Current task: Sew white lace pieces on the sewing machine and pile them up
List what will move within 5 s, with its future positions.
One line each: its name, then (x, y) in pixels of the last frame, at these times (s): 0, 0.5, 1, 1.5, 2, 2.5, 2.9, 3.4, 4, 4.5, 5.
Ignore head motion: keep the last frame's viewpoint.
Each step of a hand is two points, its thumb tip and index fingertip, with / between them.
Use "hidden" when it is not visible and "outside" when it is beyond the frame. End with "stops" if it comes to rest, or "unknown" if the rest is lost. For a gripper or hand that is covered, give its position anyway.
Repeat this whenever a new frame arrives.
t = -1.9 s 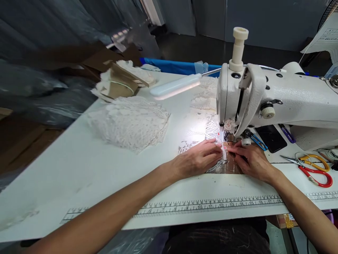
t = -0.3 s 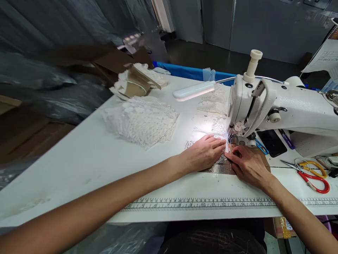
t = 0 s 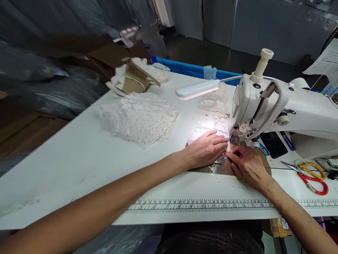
white lace piece: (214, 140) (215, 140) (215, 137) (214, 133) (214, 132) (213, 132) (213, 131) (214, 126) stops
left hand: (226, 149)/(229, 148) (225, 149)/(229, 147) (225, 150)/(229, 148) (225, 150)/(230, 148) (225, 149)/(230, 147) (226, 144)/(228, 145) (227, 142)/(226, 140) (228, 145)/(227, 147) (228, 144)/(226, 146) (229, 144)/(225, 146) (228, 147)/(224, 149)
right hand: (234, 162)/(227, 156) (234, 162)/(225, 155) (233, 160)/(225, 155) (233, 159)/(224, 154) (234, 160)/(225, 154) (233, 157)/(225, 148) (239, 150)/(233, 145) (242, 144)/(239, 145) (244, 146)/(240, 148) (244, 146)/(240, 148) (236, 153)/(229, 146)

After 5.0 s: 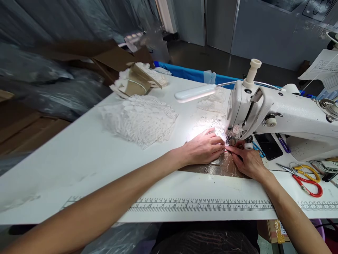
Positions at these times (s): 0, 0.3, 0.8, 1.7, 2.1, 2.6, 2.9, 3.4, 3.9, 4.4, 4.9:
white lace piece: (211, 130) (212, 131) (212, 131) (209, 131) (210, 130) (210, 128) (208, 128) (209, 128) (192, 139) (201, 147) (204, 152)
left hand: (224, 148)/(220, 151) (223, 152)/(223, 152) (223, 151)/(220, 152) (222, 151)/(217, 152) (223, 150)/(219, 149) (223, 150)/(218, 150) (223, 149)/(216, 151) (223, 150)/(220, 147) (223, 153)/(218, 143) (218, 135)/(218, 136) (217, 141)/(218, 141)
right hand: (232, 154)/(226, 148) (240, 147)/(233, 146) (235, 154)/(226, 148) (233, 156)/(226, 147) (232, 155)/(227, 146) (240, 143)/(237, 153) (240, 142)/(238, 149) (240, 147)/(238, 153) (248, 143)/(244, 145) (250, 143)/(249, 140) (247, 152)/(247, 159)

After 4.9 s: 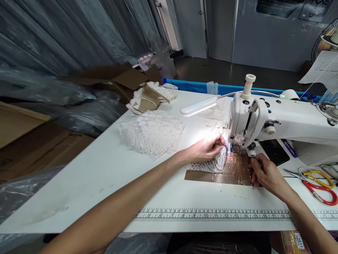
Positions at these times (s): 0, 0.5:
left hand: (221, 148)/(222, 148) (228, 151)/(227, 146)
right hand: (251, 158)/(252, 165) (237, 151)/(238, 160)

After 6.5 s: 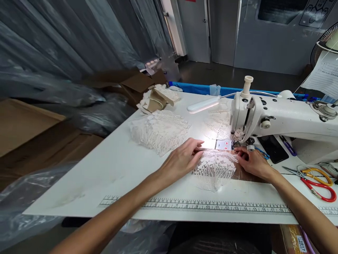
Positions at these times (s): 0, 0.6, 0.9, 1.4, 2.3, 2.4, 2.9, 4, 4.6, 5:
white lace piece: (215, 167) (219, 168) (220, 171) (211, 160) (214, 157) (214, 157) (220, 152) stops
left hand: (202, 151)/(204, 147) (228, 154)/(226, 157) (228, 155)/(225, 159) (228, 147)/(223, 149) outside (222, 240)/(219, 236) (227, 165)/(225, 164) (224, 162)/(225, 164) (224, 163)/(224, 167) (226, 165)/(227, 166)
right hand: (237, 157)/(234, 153) (240, 153)/(237, 155) (229, 164)/(228, 164) (223, 164)/(228, 165) (237, 163)/(228, 158) (237, 163)/(228, 158) (238, 163)/(228, 159) (238, 163)/(229, 154) (238, 164)/(229, 156) (240, 161)/(231, 154)

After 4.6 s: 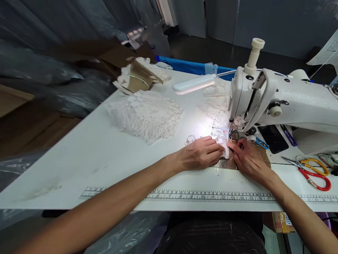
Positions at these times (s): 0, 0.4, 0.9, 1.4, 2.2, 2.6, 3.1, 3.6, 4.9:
white lace piece: (215, 141) (216, 141) (215, 141) (215, 138) (217, 139) (216, 140) (216, 137) (216, 139) (215, 132)
left hand: (221, 153)/(220, 157) (223, 155)/(224, 156) (225, 161)/(226, 153) (223, 156)/(222, 149) (223, 156)/(226, 147) (224, 147)/(225, 143) (224, 144)/(225, 141) (223, 145)/(225, 142) (224, 145)/(227, 142)
right hand: (236, 154)/(227, 145) (238, 151)/(229, 143) (235, 160)/(224, 158) (235, 159)/(224, 157) (235, 159)/(224, 157) (235, 157)/(223, 152) (235, 154)/(223, 148) stops

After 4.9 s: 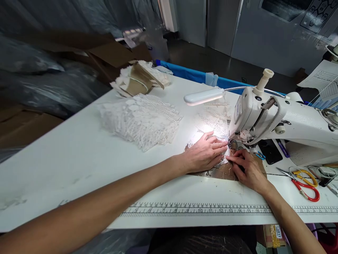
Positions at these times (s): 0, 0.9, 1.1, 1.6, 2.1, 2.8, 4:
white lace piece: (214, 141) (213, 141) (212, 140) (211, 137) (212, 134) (214, 135) (213, 137)
left hand: (223, 155)/(226, 152) (223, 154)/(219, 157) (223, 153)/(221, 155) (225, 150)/(224, 148) (225, 149)/(223, 152) (226, 153)/(223, 153) (227, 154)/(224, 155)
right hand: (234, 164)/(224, 158) (234, 165)/(224, 158) (232, 164)/(223, 157) (237, 157)/(231, 148) (237, 157)/(233, 156) (230, 164)/(223, 156) (240, 152)/(234, 150)

